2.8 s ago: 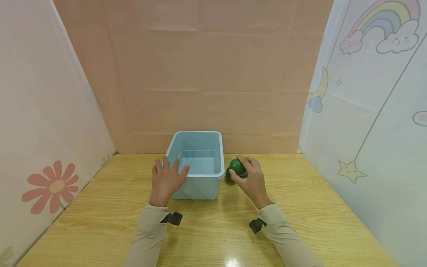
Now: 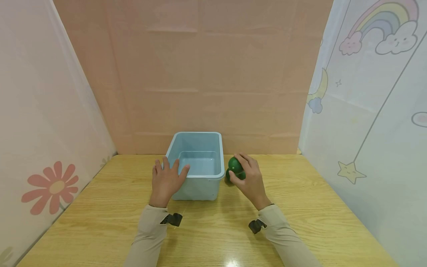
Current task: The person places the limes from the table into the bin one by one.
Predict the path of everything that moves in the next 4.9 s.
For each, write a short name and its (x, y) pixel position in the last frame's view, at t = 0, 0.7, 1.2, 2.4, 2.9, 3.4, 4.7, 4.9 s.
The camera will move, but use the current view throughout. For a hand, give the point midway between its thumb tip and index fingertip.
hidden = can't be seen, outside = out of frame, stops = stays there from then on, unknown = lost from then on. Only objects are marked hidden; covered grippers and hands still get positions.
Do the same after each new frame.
green lime: (236, 165) (235, 166) (234, 165) (227, 167) (227, 166) (226, 163) (215, 163) (216, 164)
right hand: (235, 165) (235, 164) (233, 165) (228, 166) (227, 166) (226, 164) (213, 166) (213, 166)

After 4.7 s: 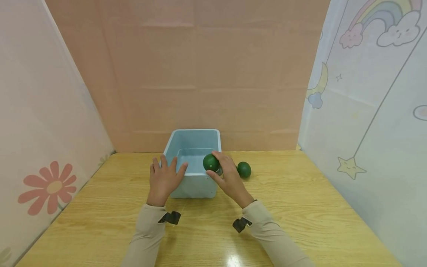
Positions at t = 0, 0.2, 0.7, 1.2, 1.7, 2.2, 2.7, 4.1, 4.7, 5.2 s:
green lime: (211, 162) (211, 163) (192, 158) stops
right hand: (211, 163) (212, 163) (213, 163) (217, 162) (221, 160) (221, 160) (222, 159) (225, 156) stops

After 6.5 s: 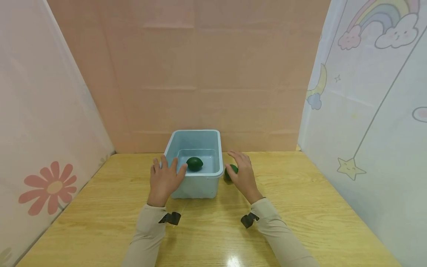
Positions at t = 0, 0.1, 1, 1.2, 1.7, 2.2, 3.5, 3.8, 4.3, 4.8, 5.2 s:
right hand: (230, 159) (230, 160) (231, 160) (231, 160) (232, 161) (233, 161) (235, 162) stops

